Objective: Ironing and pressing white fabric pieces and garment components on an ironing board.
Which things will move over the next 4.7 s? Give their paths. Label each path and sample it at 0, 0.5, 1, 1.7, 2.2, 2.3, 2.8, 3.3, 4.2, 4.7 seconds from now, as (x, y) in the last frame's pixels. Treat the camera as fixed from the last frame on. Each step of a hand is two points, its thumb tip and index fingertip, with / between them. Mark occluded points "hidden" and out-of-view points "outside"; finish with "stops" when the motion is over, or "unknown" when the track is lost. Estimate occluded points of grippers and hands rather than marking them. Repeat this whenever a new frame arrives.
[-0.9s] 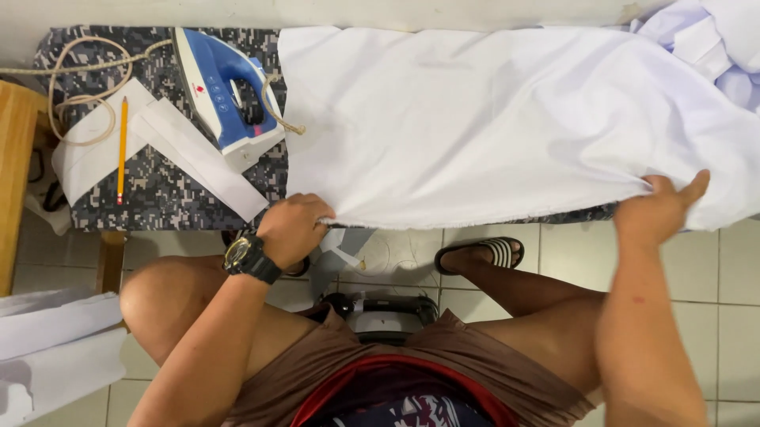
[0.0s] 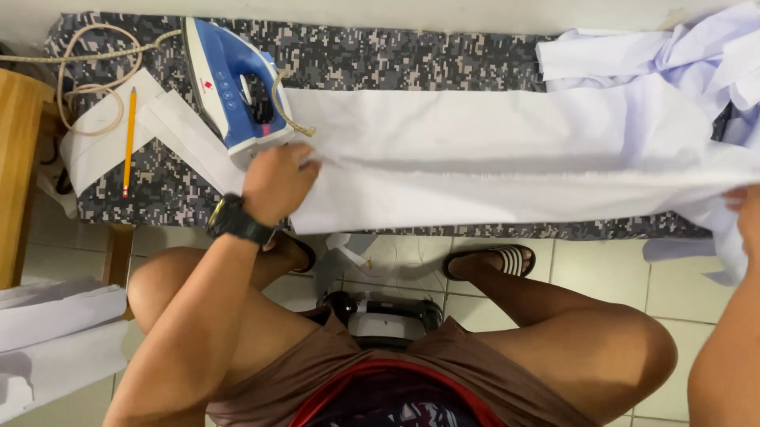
long white fabric garment piece: (511, 160) (506, 131) (497, 138) (491, 162) stops
blue and white steam iron: (237, 90) (237, 90) (237, 90) (237, 90) (237, 90) (237, 90) (237, 90) (237, 90) (229, 85) (222, 96)
black-handled scissors: hidden hidden hidden hidden hidden hidden hidden (581, 202) (573, 228) (561, 233)
left hand: (316, 164)/(316, 167) (329, 109)/(329, 112) (400, 155)/(401, 127) (382, 193)/(353, 155) (318, 221)/(301, 201) (316, 218)/(301, 199) (348, 222)/(333, 194) (335, 227)/(317, 201) (264, 140)/(262, 130) (262, 174)/(257, 162)

